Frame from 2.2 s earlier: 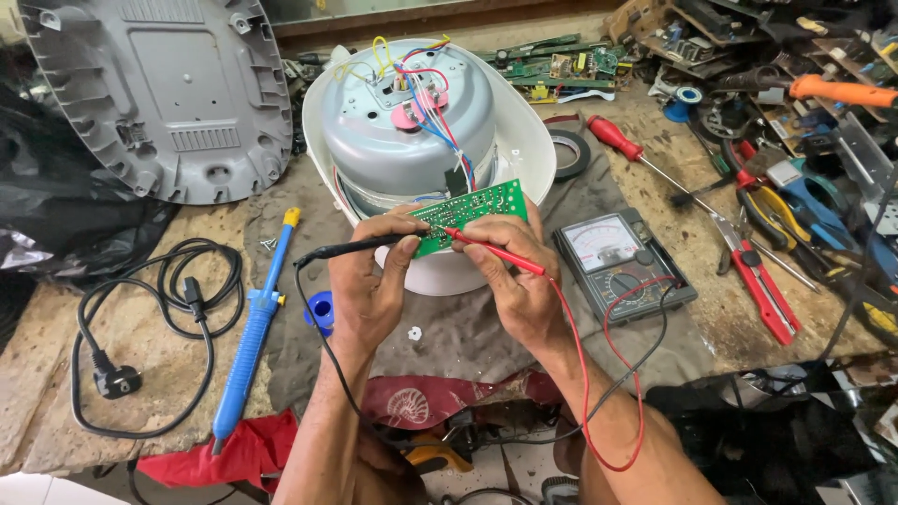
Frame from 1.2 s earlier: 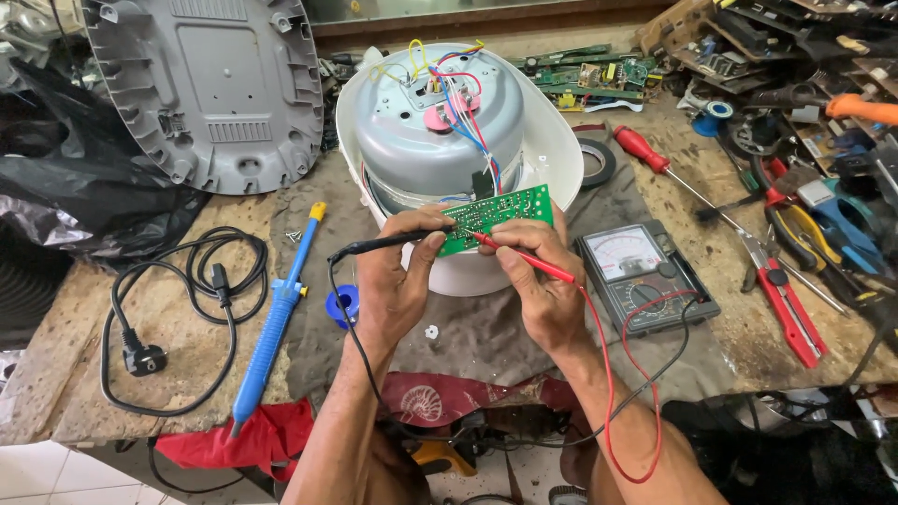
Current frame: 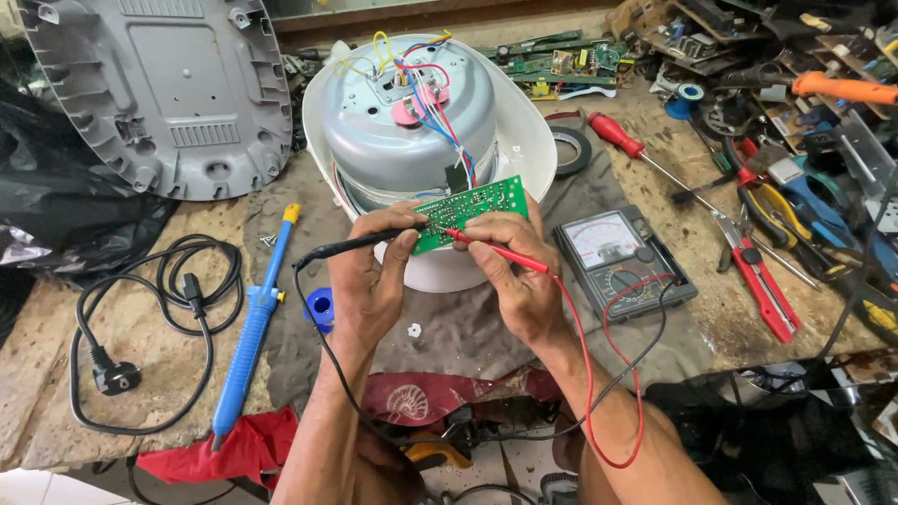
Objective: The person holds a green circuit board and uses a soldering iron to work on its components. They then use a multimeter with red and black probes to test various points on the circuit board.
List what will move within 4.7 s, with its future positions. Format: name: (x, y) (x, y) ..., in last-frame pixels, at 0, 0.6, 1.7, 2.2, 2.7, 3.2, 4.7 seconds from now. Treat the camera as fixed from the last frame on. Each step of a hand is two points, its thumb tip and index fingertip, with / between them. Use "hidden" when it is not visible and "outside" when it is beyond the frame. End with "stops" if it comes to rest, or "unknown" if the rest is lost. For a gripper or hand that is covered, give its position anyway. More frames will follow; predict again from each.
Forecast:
red multimeter probe: (500, 251) (500, 262) (495, 259) (559, 250) (677, 313) (555, 258) (491, 271)
right hand: (475, 245)/(467, 237) (472, 254)/(464, 242) (469, 251)/(463, 237) (531, 235)/(518, 214) (628, 326)/(661, 288) (534, 244)/(511, 225) (468, 254)/(459, 247)

